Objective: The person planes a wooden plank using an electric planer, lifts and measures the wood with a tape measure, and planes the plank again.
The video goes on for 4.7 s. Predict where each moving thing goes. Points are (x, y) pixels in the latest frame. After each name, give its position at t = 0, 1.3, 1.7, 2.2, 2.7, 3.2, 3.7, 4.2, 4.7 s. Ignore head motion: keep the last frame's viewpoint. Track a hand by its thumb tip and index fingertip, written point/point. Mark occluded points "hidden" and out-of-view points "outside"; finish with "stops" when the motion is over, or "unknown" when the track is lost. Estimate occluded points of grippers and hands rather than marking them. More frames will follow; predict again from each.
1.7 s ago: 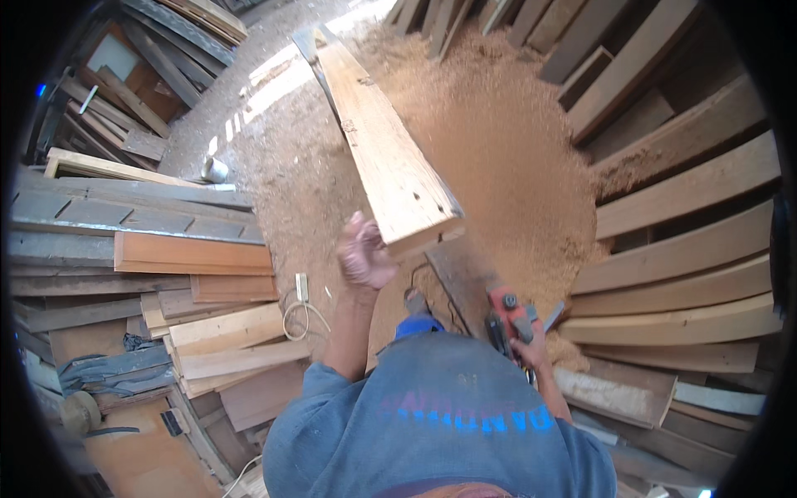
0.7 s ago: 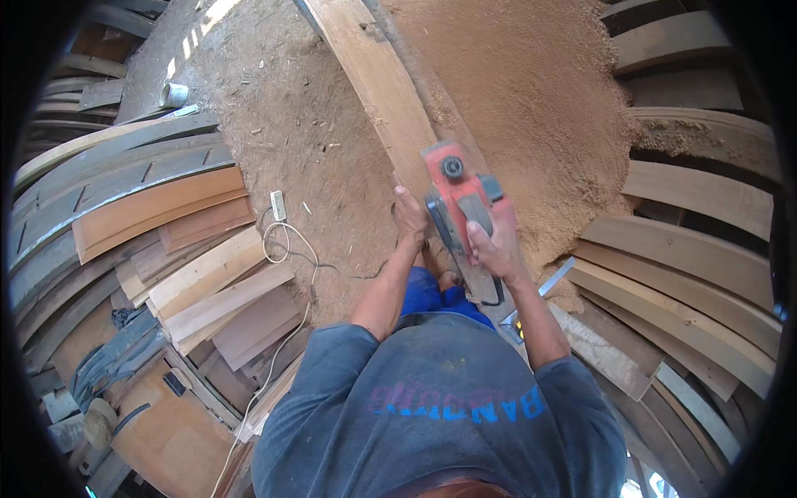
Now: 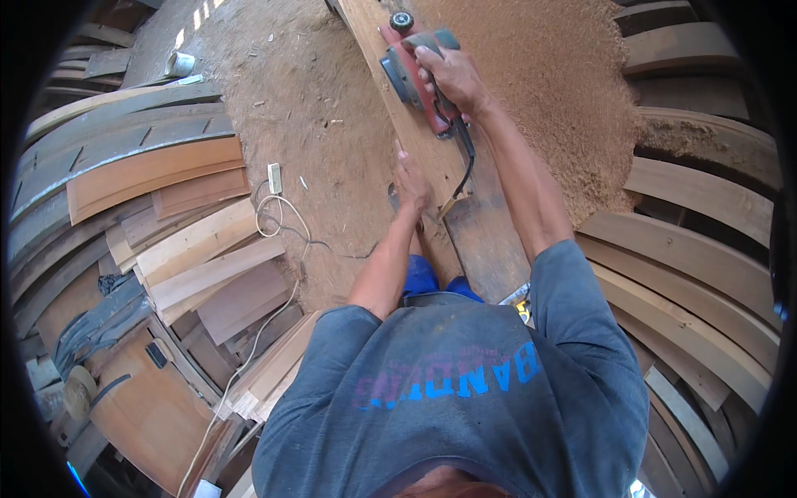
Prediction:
red electric planer: (417, 75) (417, 66) (462, 184) (421, 89) (386, 17) (459, 230) (392, 48) (432, 235) (365, 54)
left hand: (402, 152)/(400, 146) (388, 157)/(402, 149) (383, 157)/(408, 142) (397, 159)/(406, 153) (404, 162)/(400, 154) (375, 159)/(396, 153) (380, 165)/(405, 160) (376, 170)/(416, 169) (383, 177)/(420, 181)
right hand: (418, 56)/(418, 69) (405, 35)/(406, 51) (465, 197)/(469, 172) (417, 72)/(425, 92) outside (464, 263)/(471, 221) (383, 23)/(394, 45) (440, 256)/(441, 241) (353, 29)/(368, 49)

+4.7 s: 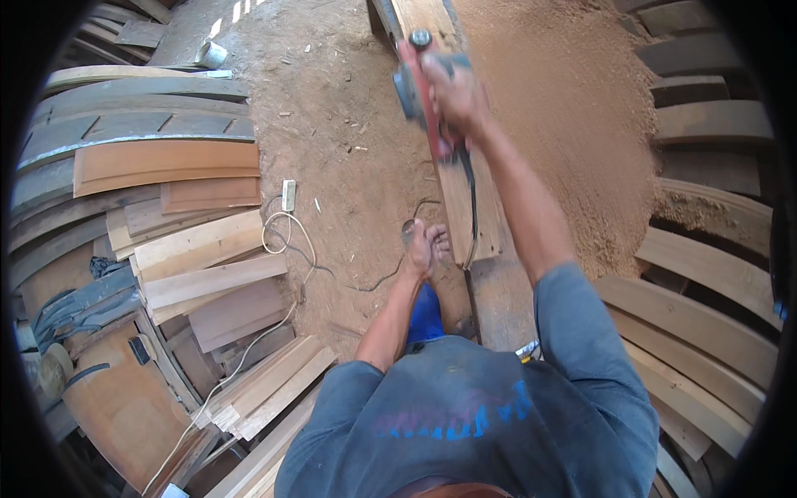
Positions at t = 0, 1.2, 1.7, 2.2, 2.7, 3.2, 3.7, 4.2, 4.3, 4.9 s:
red electric planer: (430, 93) (476, 195) (441, 50) (503, 255) (465, 125) (462, 76) (482, 221) (452, 98) (441, 50) (442, 175)
left hand: (414, 218)/(449, 228) (423, 207)/(440, 195) (440, 213)/(433, 205) (428, 203)/(443, 198) (435, 215)/(434, 208) (435, 209)/(436, 203) (412, 206)/(428, 194) (441, 216)/(433, 200) (446, 216)/(434, 200) (404, 210)/(432, 196)
right hand: (425, 64)/(432, 88) (481, 200)/(481, 197) (431, 15)/(435, 39) (500, 279)/(510, 245) (472, 110)/(474, 120) (456, 44)/(453, 62) (486, 233)/(481, 241) (453, 77)/(456, 100) (438, 22)/(440, 43) (452, 172)/(451, 184)

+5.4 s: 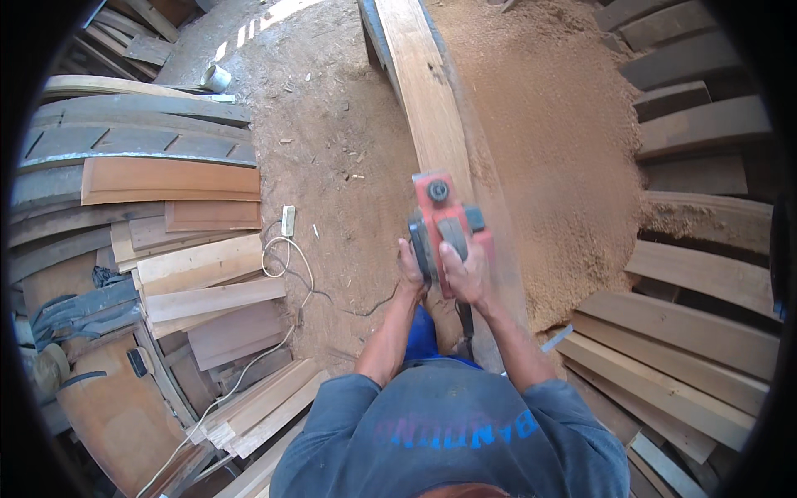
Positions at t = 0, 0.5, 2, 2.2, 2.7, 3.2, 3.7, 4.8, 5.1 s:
long light wooden plank: (433, 122) (433, 122) (433, 122) (433, 122) (433, 122) (433, 122) (449, 129) (467, 269) (490, 295)
red electric planer: (448, 230) (395, 18) (422, 43) (463, 121) (466, 119) (406, 21) (509, 270) (506, 334) (506, 334)
left hand: (400, 237)/(431, 226) (440, 224)/(431, 212) (431, 223)/(430, 219) (431, 224)/(434, 225) (424, 227)/(424, 220) (435, 245)/(422, 232) (435, 220)/(429, 215) (416, 276)/(431, 249) (404, 270)/(437, 246)
right hand: (445, 245)/(449, 235) outside/(402, 22) (422, 35)/(427, 53) (465, 143)/(467, 152) (458, 136)/(460, 143) (415, 7)/(413, 13) (521, 281)/(513, 284) (518, 343)/(529, 329) (508, 372)/(521, 358)

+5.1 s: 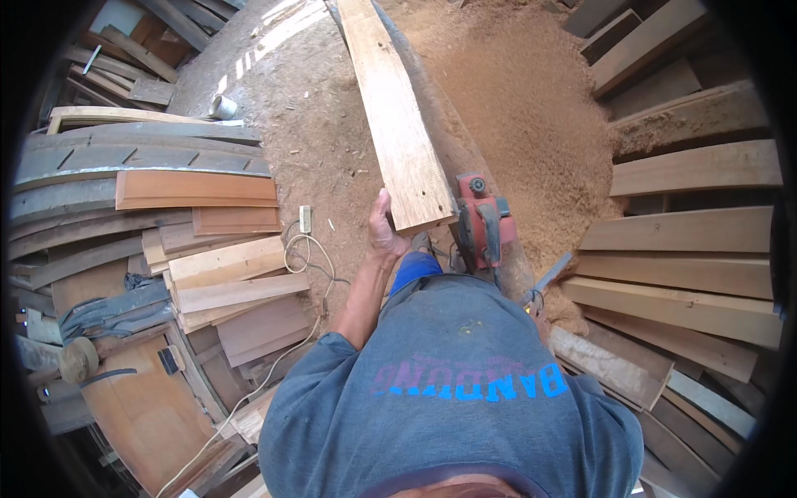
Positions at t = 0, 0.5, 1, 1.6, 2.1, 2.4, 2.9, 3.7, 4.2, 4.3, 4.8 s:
long light wooden plank: (394, 118) (373, 93) (380, 67) (388, 72) (416, 44) (428, 38) (435, 39) (362, 130) (351, 143) (354, 141) (365, 142)
yellow tape measure: (529, 309) (538, 254) (454, 182) (471, 183) (531, 199) (524, 173) (530, 163) (435, 193) (437, 199) (454, 195) (465, 196)
left hand: (383, 191)/(410, 177) (332, 153)/(381, 131) (358, 119)/(396, 99) (377, 121)/(405, 101) (398, 66)/(430, 61) (410, 52)/(440, 49) (414, 46)/(444, 46) (385, 222)/(409, 207) (369, 216)/(411, 209) stops
right hand: (522, 320)/(533, 305) (549, 241)/(535, 230) (442, 169)/(455, 105) (466, 185)/(473, 130) (496, 193)/(503, 153) (482, 173)/(503, 137) (485, 171)/(505, 134) (440, 201)/(437, 181) (449, 214)/(439, 193) (462, 211)/(451, 190) (473, 213)/(461, 190)

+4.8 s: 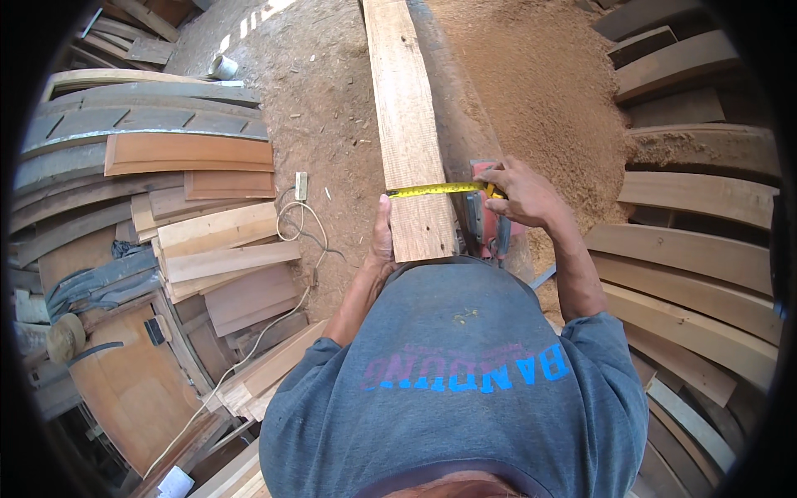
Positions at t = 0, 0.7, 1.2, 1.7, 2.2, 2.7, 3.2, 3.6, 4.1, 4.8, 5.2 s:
long light wooden plank: (408, 122) (405, 107) (445, 35) outside (450, 0) (385, 11) (406, 64) (410, 76) (400, 72) (424, 60) (431, 60)
red electric planer: (489, 218) (489, 218) (489, 218) (489, 218) (489, 218) (496, 217) (509, 228) stops
left hand: (385, 192)/(424, 190) (380, 193)/(415, 185) (383, 105)/(450, 72) (427, 23)/(501, 8) (390, 44)/(463, 17) (293, 79)/(350, 27) (344, 134)/(402, 106) (434, 213)/(416, 192) (396, 215)/(371, 194) (386, 219)/(376, 208) (378, 266)/(375, 268)
right hand: (492, 205)/(482, 178) (499, 196)/(493, 164) (521, 272)/(531, 257) (530, 275)/(541, 267) (526, 270)/(535, 263) (498, 231)/(509, 215) (507, 246)/(508, 226) (509, 254)/(517, 243) (512, 243)/(521, 230) (571, 143)/(595, 116) (568, 166)/(588, 131)

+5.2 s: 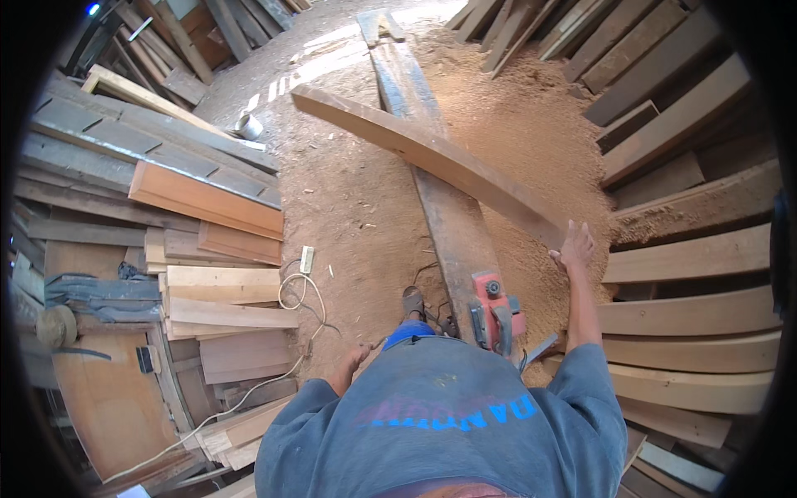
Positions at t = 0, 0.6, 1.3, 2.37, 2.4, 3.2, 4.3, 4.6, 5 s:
long light wooden plank: (436, 156) (439, 154) (467, 154) (392, 95) (390, 92) (409, 88) (420, 81) (427, 85) (445, 131)
left hand: (373, 344)/(369, 345) (401, 315)/(398, 316) (443, 286)/(437, 277) (357, 154)/(381, 134) (347, 146)/(372, 127) (373, 126)/(399, 115) (425, 114)/(447, 99) (425, 125)/(447, 111) (432, 178)/(458, 172)
right hand: (555, 254)/(574, 220) (523, 276)/(543, 261) (535, 260)/(543, 259) (491, 232)/(480, 211) (490, 241)/(482, 222) (497, 330)/(507, 321) (499, 331)/(504, 317) (495, 328)/(499, 319) (497, 322)/(496, 318)

